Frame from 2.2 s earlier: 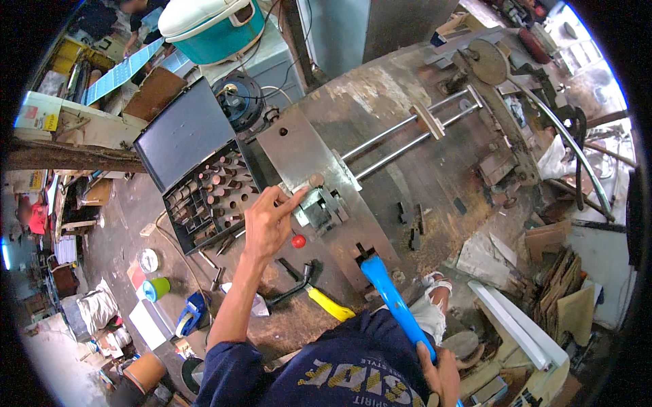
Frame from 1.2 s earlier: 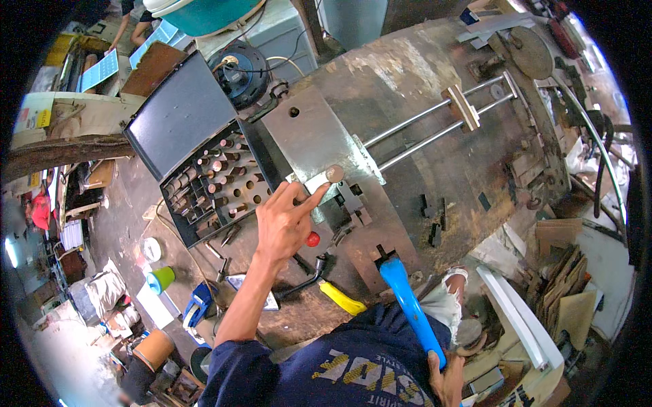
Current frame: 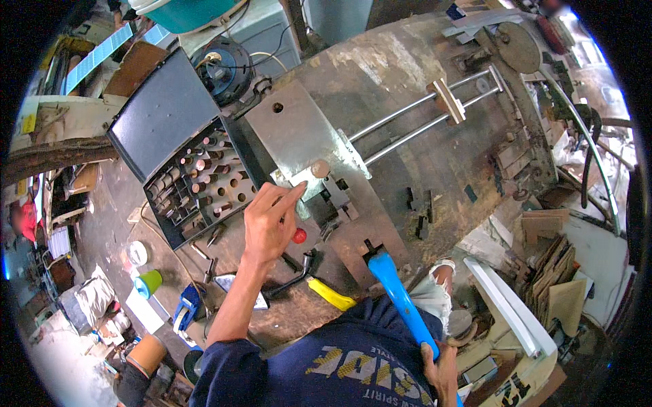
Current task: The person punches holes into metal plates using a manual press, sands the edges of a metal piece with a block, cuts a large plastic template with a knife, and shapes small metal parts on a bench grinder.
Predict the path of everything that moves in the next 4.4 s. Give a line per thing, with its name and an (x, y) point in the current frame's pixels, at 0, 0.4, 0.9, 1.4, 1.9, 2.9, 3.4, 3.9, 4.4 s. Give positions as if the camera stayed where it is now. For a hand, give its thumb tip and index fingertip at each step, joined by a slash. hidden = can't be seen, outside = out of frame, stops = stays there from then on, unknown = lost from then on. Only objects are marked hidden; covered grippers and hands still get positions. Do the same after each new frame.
curved steel strip: (319, 180) (318, 179) (320, 181) (321, 180) (323, 178) (331, 172) (325, 175) (315, 178) (308, 179)
left hand: (289, 201)/(302, 185) (288, 200)/(299, 185) (292, 199)/(302, 187) (293, 200)/(301, 187) (298, 196)/(305, 185) (307, 192)/(310, 182) (295, 191)/(302, 183) (283, 187)/(294, 177) (270, 180)/(288, 166)

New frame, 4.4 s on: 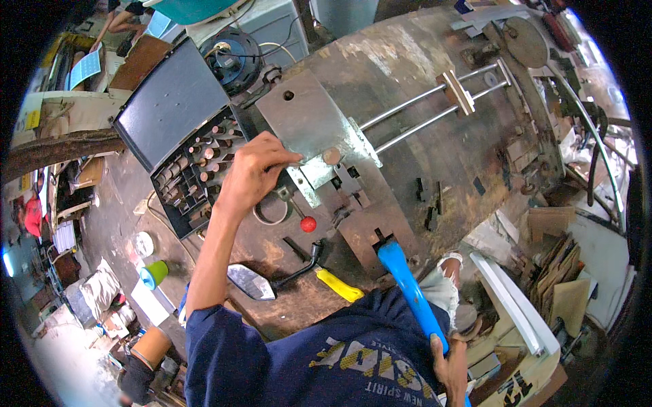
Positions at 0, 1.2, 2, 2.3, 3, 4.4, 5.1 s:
curved steel strip: (319, 167) (546, 275) (393, 406) outside outside hidden (318, 165)
blue bender lever: (415, 297) (443, 342) (449, 354) (449, 354) (449, 354) (449, 354) (413, 292)
left hand: (280, 168)/(299, 154) (516, 306)/(539, 245) (385, 405)/outside (381, 406)/outside (381, 406)/outside (393, 376)/(428, 380) (279, 166)/(301, 157)
right hand: (433, 340)/(446, 342) (417, 309)/(430, 306) outside outside outside (413, 406)/(429, 403) (429, 332)/(437, 343)

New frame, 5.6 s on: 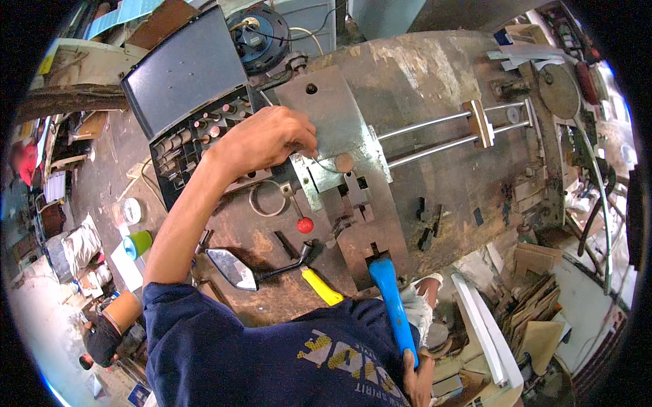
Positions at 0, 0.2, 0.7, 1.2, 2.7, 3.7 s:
curved steel strip: (327, 168) (325, 170) (331, 172) (334, 174) (356, 168) outside
blue bender lever: (396, 310) (395, 312) (393, 310) (390, 310) (388, 316) (417, 387)
left hand: (285, 152)/(310, 150) (284, 152)/(310, 151) (289, 165)/(315, 162) (289, 170)/(312, 164) (319, 189)/(325, 176) outside
right hand: (402, 355)/(416, 360) (403, 356)/(415, 356) (401, 357)/(413, 365) (400, 357)/(412, 361) (398, 350)/(409, 363) outside

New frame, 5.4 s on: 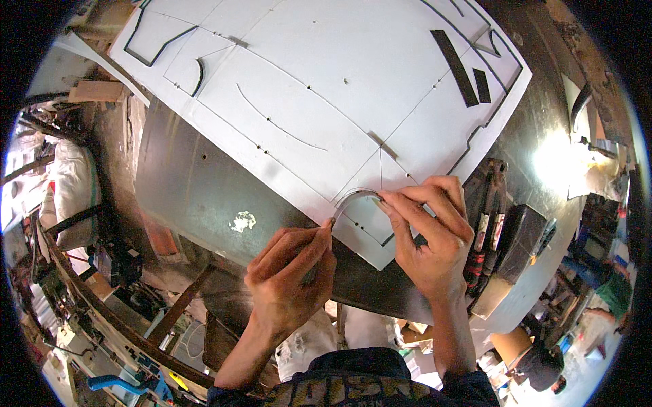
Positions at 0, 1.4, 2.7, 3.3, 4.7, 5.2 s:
curved steel strip: (352, 195) (351, 196) (348, 195) (339, 198) (340, 210) (347, 211)
white block with black-wrapped grip: (511, 259) (511, 259) (415, 233) (397, 233) (523, 187) (523, 187)
left hand: (322, 245)/(331, 223) (309, 240)/(320, 219) (309, 247)/(321, 214) (307, 248)/(318, 218) (305, 250)/(307, 231) (304, 253)/(313, 226)
right hand: (388, 211)/(387, 194) (515, 267)/(537, 244) (409, 282)/(440, 237) (397, 286)/(425, 232) (485, 241)/(497, 213) (480, 208)/(480, 190)

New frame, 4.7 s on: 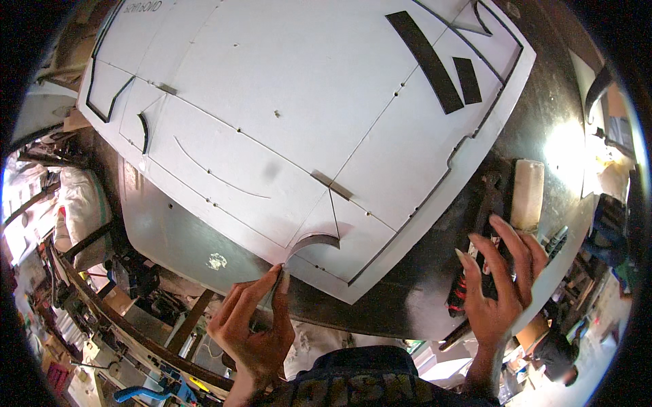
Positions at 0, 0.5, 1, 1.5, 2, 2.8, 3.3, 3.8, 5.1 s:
curved steel strip: (310, 241) (315, 243) (313, 242) (299, 252) (297, 256) hidden hidden hidden hidden
left hand: (276, 284)/(274, 268) (277, 286)/(278, 265) (292, 287)/(285, 265) (297, 290)/(282, 264) (296, 292)/(282, 265) (296, 292)/(282, 271) (288, 279)/(285, 264) (285, 286)/(281, 272) unknown
right hand: (479, 261)/(493, 231) (475, 223)/(473, 204) (498, 220)/(514, 216) (294, 226)/(289, 213) (272, 221)/(262, 223) (268, 242)/(255, 226) (265, 273)/(272, 258) (341, 227)/(351, 210) unknown

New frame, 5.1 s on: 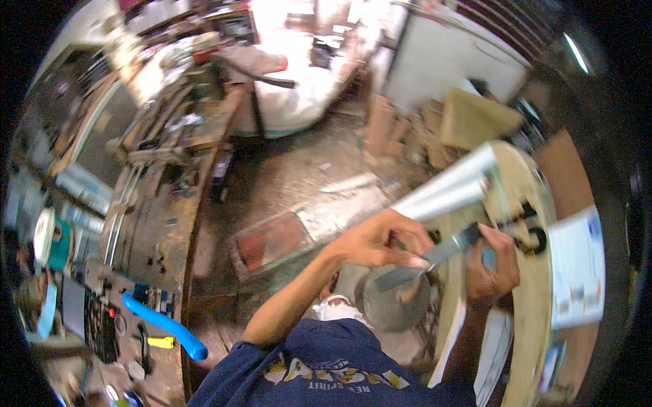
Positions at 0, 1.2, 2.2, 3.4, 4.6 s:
curved steel strip: (448, 247) (205, 97) (191, 96) (192, 98) (185, 100)
rusty metal shear lever: (255, 76) (220, 56) (207, 56) (225, 65) (222, 67)
left hand: (418, 268)/(426, 251) (200, 99)/(200, 99) (187, 100)/(190, 97) (187, 103)/(190, 98) (185, 104)/(187, 101)
right hand: (481, 237)/(484, 227) (264, 85)/(274, 92) (238, 39)/(254, 36) (244, 40)/(265, 39) (269, 79)/(279, 80)

